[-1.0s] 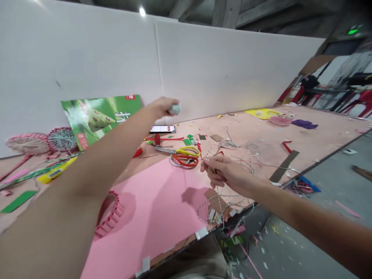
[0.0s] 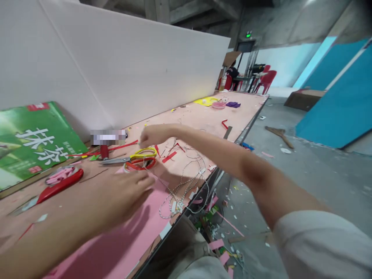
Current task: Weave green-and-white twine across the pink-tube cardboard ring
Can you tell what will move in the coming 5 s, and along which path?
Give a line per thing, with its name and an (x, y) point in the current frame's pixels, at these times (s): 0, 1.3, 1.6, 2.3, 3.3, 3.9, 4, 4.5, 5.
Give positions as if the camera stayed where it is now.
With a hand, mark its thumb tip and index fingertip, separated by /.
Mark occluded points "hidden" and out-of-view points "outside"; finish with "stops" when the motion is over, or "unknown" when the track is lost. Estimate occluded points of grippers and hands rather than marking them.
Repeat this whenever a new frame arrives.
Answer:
green-and-white twine strand: (174, 195) (178, 189) (159, 208) outside outside outside outside outside outside
thin twisted wire needle: hidden hidden hidden hidden hidden outside outside (94, 273) outside
left hand: (144, 190)/(155, 186) (126, 154)/(134, 149) (151, 175)/(158, 172) outside outside outside outside outside outside
right hand: (143, 146)/(151, 146) (190, 149)/(193, 144) (139, 176)/(148, 166) (162, 129)/(165, 134) (77, 197)/(82, 188) outside outside outside outside

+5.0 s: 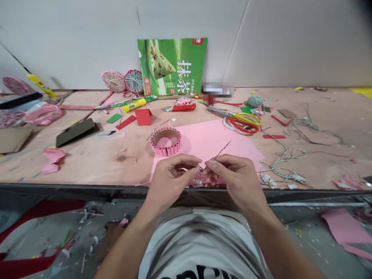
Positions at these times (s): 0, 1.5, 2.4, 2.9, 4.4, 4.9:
green-and-white twine strand: (201, 178) (200, 174) (201, 173) (200, 172) (201, 171) (205, 165)
thin twisted wire needle: (217, 155) (207, 151) (211, 151) (206, 149) (201, 168) (200, 164)
left hand: (202, 169)/(202, 163) (202, 171)/(198, 171) (201, 171)/(204, 172) (199, 170)/(201, 173) (199, 169)/(202, 172) (192, 158)/(199, 157)
right hand: (207, 163)/(206, 168) (202, 172)/(202, 173) (200, 173)/(205, 172) (201, 169)/(199, 167) (200, 171)/(201, 171) (216, 153)/(215, 154)

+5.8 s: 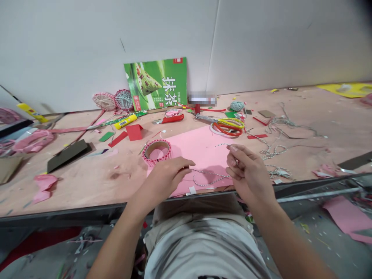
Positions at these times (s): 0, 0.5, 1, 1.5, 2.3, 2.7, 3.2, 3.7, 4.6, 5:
green-and-white twine strand: (210, 177) (198, 178) (198, 178) (194, 179) (195, 177) (196, 180) (197, 183) (201, 185) (196, 176) (201, 181)
thin twisted wire needle: (196, 170) (192, 166) (192, 167) (190, 167) (187, 167) (181, 169) (178, 172) (181, 170) stops
left hand: (188, 170)/(194, 168) (185, 166)/(190, 167) (184, 168)/(190, 171) (180, 167)/(187, 170) (186, 168)/(189, 171) stops
right hand: (227, 146)/(227, 148) (200, 167)/(199, 172) (201, 167)/(200, 170) (201, 168)/(199, 172) (193, 165)/(193, 166) (194, 167)/(193, 170) (196, 169)/(192, 171) (197, 166)/(194, 166) (188, 175)/(187, 172) (189, 171)/(188, 174)

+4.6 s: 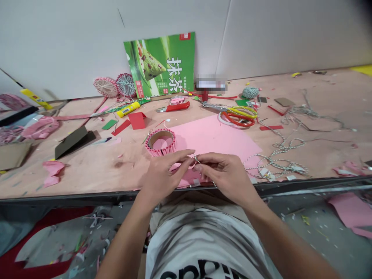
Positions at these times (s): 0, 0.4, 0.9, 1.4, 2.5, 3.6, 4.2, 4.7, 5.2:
green-and-white twine strand: (201, 169) (206, 175) (212, 176) (209, 176) (211, 178) (206, 180) (205, 180) (196, 173) (188, 168)
left hand: (192, 161)/(196, 153) (190, 162)/(194, 163) (194, 166)/(197, 159) (192, 165)/(194, 167) (190, 166)/(192, 167) (189, 165)/(194, 164) (190, 165)/(193, 166) (188, 166)/(192, 170) (179, 171)/(181, 174)
right hand: (192, 167)/(192, 164) (194, 163)/(192, 166) (202, 159)/(202, 159) (196, 164)/(195, 165) (197, 168)/(194, 165) (195, 164)/(190, 162) (195, 164)/(189, 162) (192, 170)/(184, 161) (193, 167)/(189, 169)

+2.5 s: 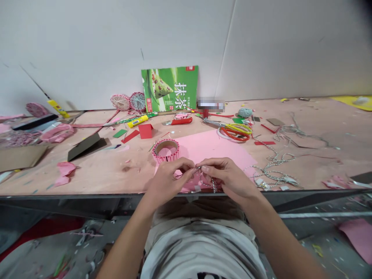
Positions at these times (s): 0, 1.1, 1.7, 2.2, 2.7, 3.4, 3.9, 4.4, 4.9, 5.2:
green-and-white twine strand: (212, 181) (208, 183) (206, 183) (198, 176) (192, 171) (193, 170) (197, 180) (195, 175) (188, 170) (194, 174)
thin twisted wire needle: (194, 168) (196, 165) hidden hidden hidden hidden (206, 160) (192, 159) (187, 157) (189, 157)
left hand: (194, 170)/(195, 171) (193, 169)/(197, 169) (193, 169)/(196, 171) (192, 169)/(195, 173) (184, 173)/(186, 174) (176, 176)/(187, 174) (187, 182)/(186, 191) (196, 155)/(195, 162) (188, 150)/(188, 155) (193, 158)/(196, 161)
right hand: (200, 170)/(197, 168) (198, 168)/(193, 167) (197, 168)/(193, 167) (195, 173)/(188, 165) (196, 170)/(192, 172) (206, 165)/(196, 163) (213, 172)/(198, 167) (213, 177)/(200, 171) (195, 174)/(189, 165) (201, 168)/(199, 177)

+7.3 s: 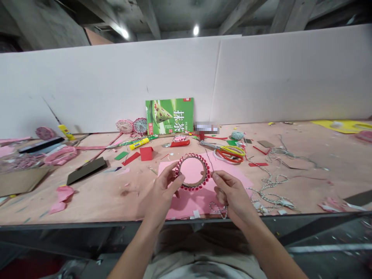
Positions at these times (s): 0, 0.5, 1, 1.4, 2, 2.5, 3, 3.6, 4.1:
thin twisted wire needle: (210, 163) (214, 160) (211, 166) (208, 170) (210, 171) (206, 176) (206, 174) stops
pink-tube cardboard ring: (192, 172) (182, 169) (179, 168) (181, 168) (184, 171) (184, 170) (183, 170) (185, 171) (186, 172)
left hand: (185, 173)/(180, 162) (175, 175)/(173, 168) (175, 177)/(171, 170) (176, 178)/(171, 169) (177, 179)/(170, 167) (179, 179)/(171, 168) (178, 179)/(171, 169) (179, 180)/(172, 169) (180, 182)/(171, 170)
right hand: (211, 173)/(209, 177) (214, 169)/(213, 169) (211, 177)/(210, 176) (214, 180)/(209, 180) (213, 180)/(210, 180) (213, 181)/(209, 183) (214, 180)/(210, 182) stops

